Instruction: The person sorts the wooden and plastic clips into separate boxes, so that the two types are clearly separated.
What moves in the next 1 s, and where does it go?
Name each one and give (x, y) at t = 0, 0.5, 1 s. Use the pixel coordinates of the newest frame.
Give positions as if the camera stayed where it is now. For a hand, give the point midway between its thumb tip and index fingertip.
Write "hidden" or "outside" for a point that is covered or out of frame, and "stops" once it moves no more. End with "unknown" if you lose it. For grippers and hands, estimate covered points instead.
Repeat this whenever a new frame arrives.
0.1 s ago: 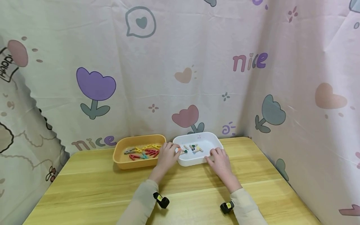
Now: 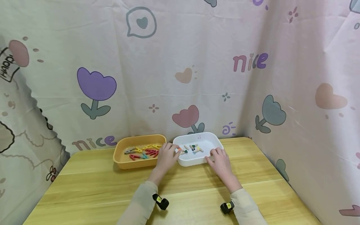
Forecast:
left hand: (176, 151) (171, 151) (160, 152)

